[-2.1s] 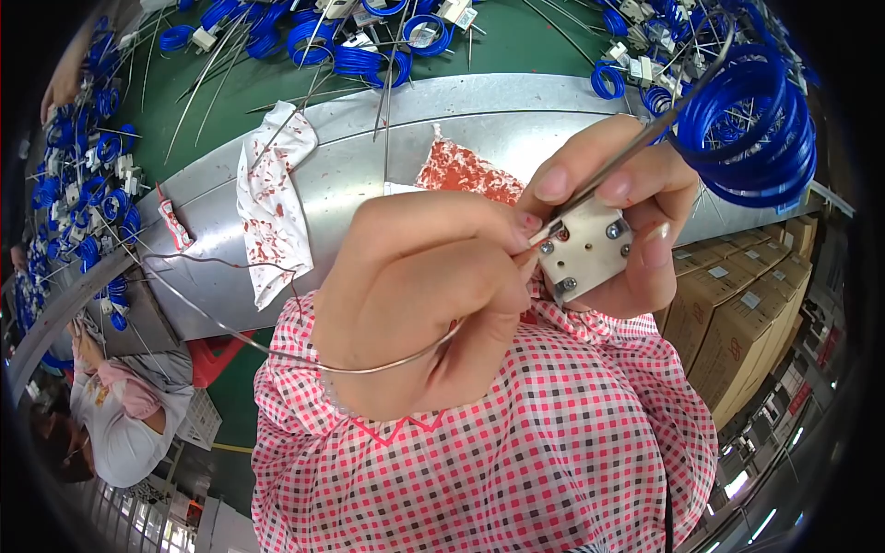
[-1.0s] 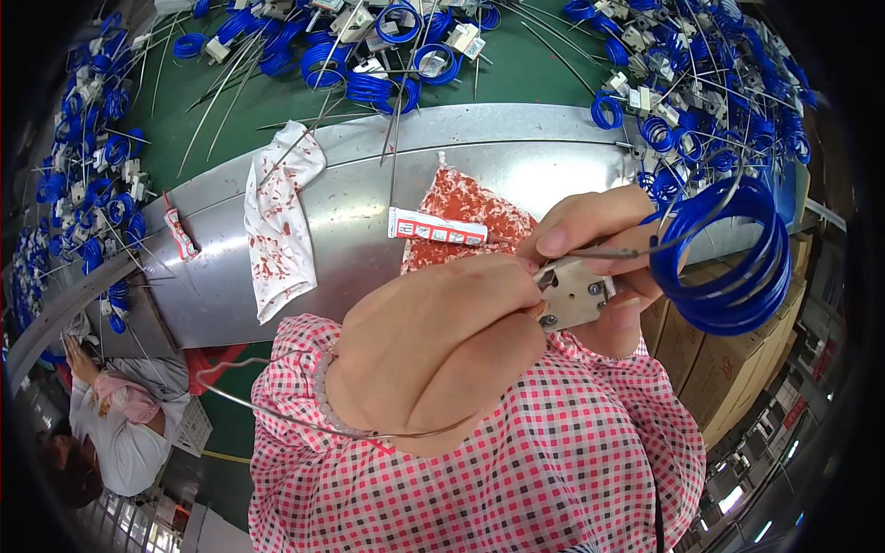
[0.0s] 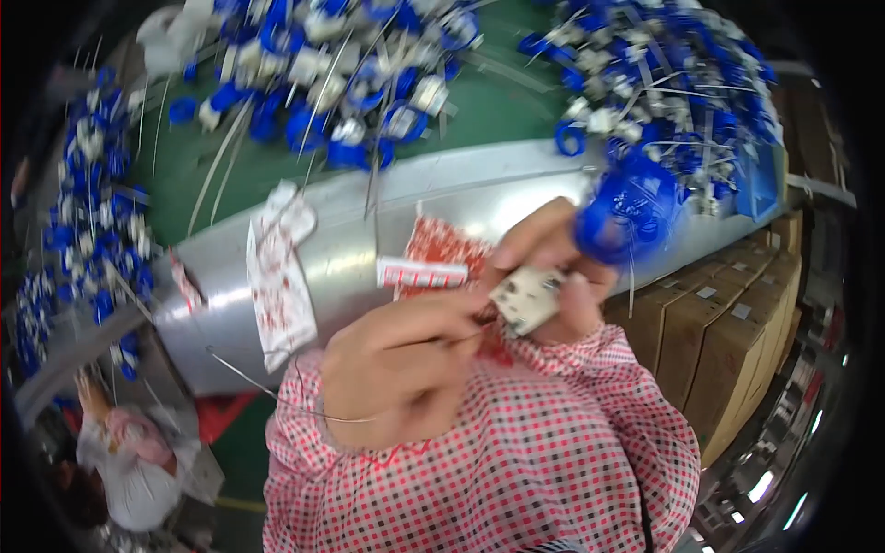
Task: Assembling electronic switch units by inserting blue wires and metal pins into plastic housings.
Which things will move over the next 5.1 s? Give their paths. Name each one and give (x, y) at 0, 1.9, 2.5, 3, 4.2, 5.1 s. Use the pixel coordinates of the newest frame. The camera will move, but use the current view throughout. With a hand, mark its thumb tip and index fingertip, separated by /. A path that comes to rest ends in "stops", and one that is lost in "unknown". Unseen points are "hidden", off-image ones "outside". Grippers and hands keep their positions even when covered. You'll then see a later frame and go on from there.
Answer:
thin bent metal wire: (297, 404) hidden (349, 268) (352, 278) (516, 165) (680, 420)
white rag with red spots: (278, 276) (284, 273) (284, 274) (288, 270) (254, 303) (254, 303)
small crumpled glue tube: (185, 283) (185, 283) (185, 283) (185, 283) (187, 283) (352, 294)
left hand: (468, 350)/(460, 357) (289, 262)/(285, 255) (271, 316)/(254, 311) (285, 292)/(272, 283) (190, 288)/(171, 291) (383, 293)/(315, 261)
right hand: (576, 281)/(542, 254) (378, 249)/(359, 215) (307, 233)/(304, 247) (317, 270)/(315, 284) (491, 107)/(452, 88) unknown

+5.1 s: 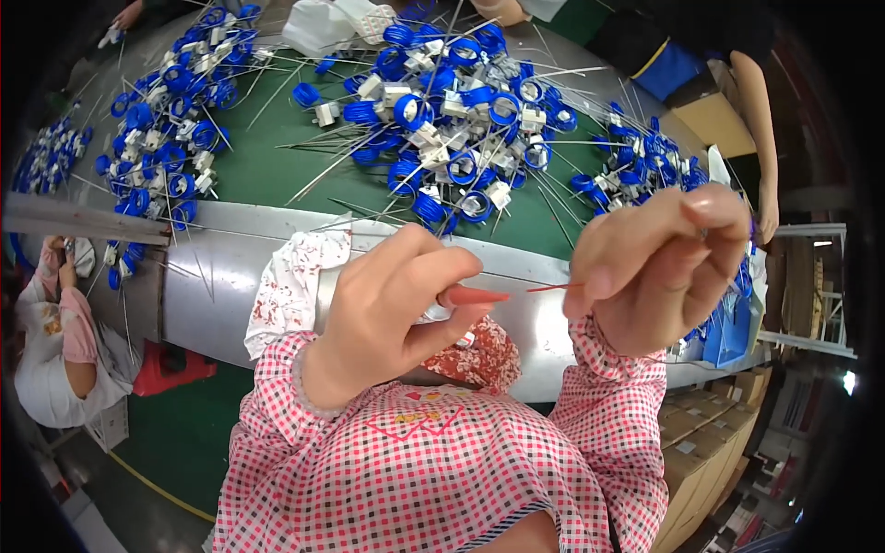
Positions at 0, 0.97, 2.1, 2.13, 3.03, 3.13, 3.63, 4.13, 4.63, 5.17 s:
thin bent metal wire: (650, 283) (508, 326) (530, 384) (530, 385) (640, 414) (647, 408) (636, 401) (628, 364) (601, 336) (606, 345)
small crumpled glue tube: (445, 297) (320, 292) hidden hidden (495, 384) (493, 398) (491, 405) (488, 407) (489, 404) (479, 388)
heavily red-stained cloth: (477, 355) (477, 355) (458, 340) (459, 341) (482, 333) stops
left hand: (471, 303)/(467, 258) (330, 296)/(313, 280) (424, 299)/(422, 285) (424, 299)/(421, 285) (500, 381)/(506, 375) (500, 385)/(507, 388) (502, 387)/(505, 399) (500, 390)/(503, 402) (499, 383)/(508, 399) (487, 367)/(498, 377)
right hand: (708, 266)/(689, 181) (462, 292)/(445, 296) (516, 348)/(501, 346) (516, 348)/(501, 346) (689, 350)/(657, 335) (695, 346)/(665, 340) (674, 348)/(638, 339) (618, 336)/(574, 334) (632, 437)/(572, 307) (588, 336)/(573, 247)

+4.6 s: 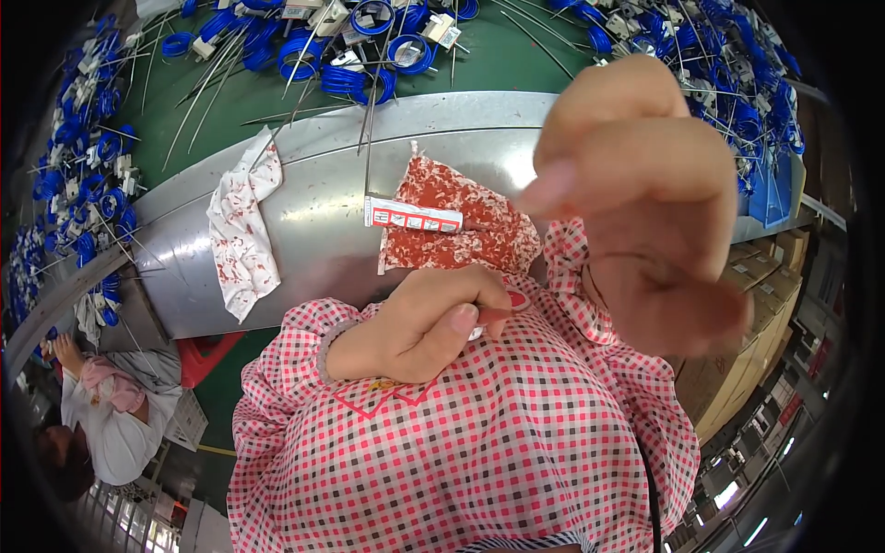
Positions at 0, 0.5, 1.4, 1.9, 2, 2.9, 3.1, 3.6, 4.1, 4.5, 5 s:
small crumpled glue tube: (478, 328) (461, 305) (164, 276) (186, 274) stops
larger red and white glue tube: (415, 217) (415, 217) (415, 217) (415, 217) (415, 217) (415, 217) (406, 215) (446, 201) (487, 221) (479, 231) (546, 275)
left hand: (474, 311)/(502, 319) (450, 288)/(482, 288) (164, 269)/(168, 269) (361, 272)/(366, 260) (375, 272)/(384, 262) (358, 236)/(365, 217) (357, 219)/(362, 192) (209, 84)/(203, 66) outside unknown
right hand: (679, 469)/(543, 193) (609, 226)/(543, 56) (524, 285)/(525, 274) (524, 295)/(518, 277) (529, 293)/(523, 275) (555, 235)/(552, 216) (440, 226)/(432, 195) (444, 212)/(447, 187) (475, 220)/(488, 207) (450, 238)/(456, 223) (526, 253)/(537, 241)

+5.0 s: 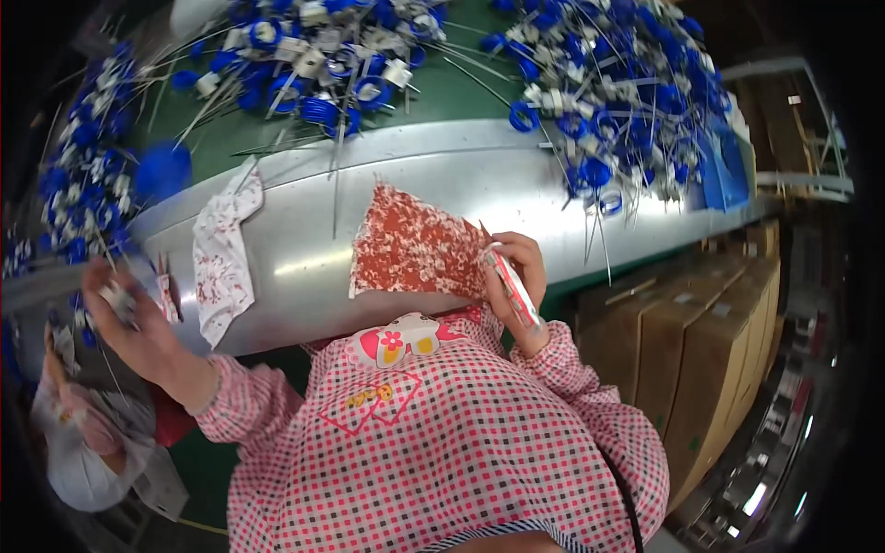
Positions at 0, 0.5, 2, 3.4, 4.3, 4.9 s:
larger red and white glue tube: (513, 288) (487, 331) (601, 332) (742, 320) (670, 312) (620, 317)
white switch unit with blue coil: (119, 300) (355, 304) (448, 325) (304, 236) (391, 250) (409, 277)
left hand: (92, 295)/(78, 286) (373, 322)/(382, 275) (414, 346)/(482, 303) (308, 248)/(273, 190) (370, 217)/(409, 236) (398, 247)/(432, 252)
right hand: (490, 266)/(498, 250) (484, 317)/(483, 297) (633, 365)/(587, 305) (759, 314)/(754, 289) (710, 338)/(694, 285) (656, 311)/(641, 249)

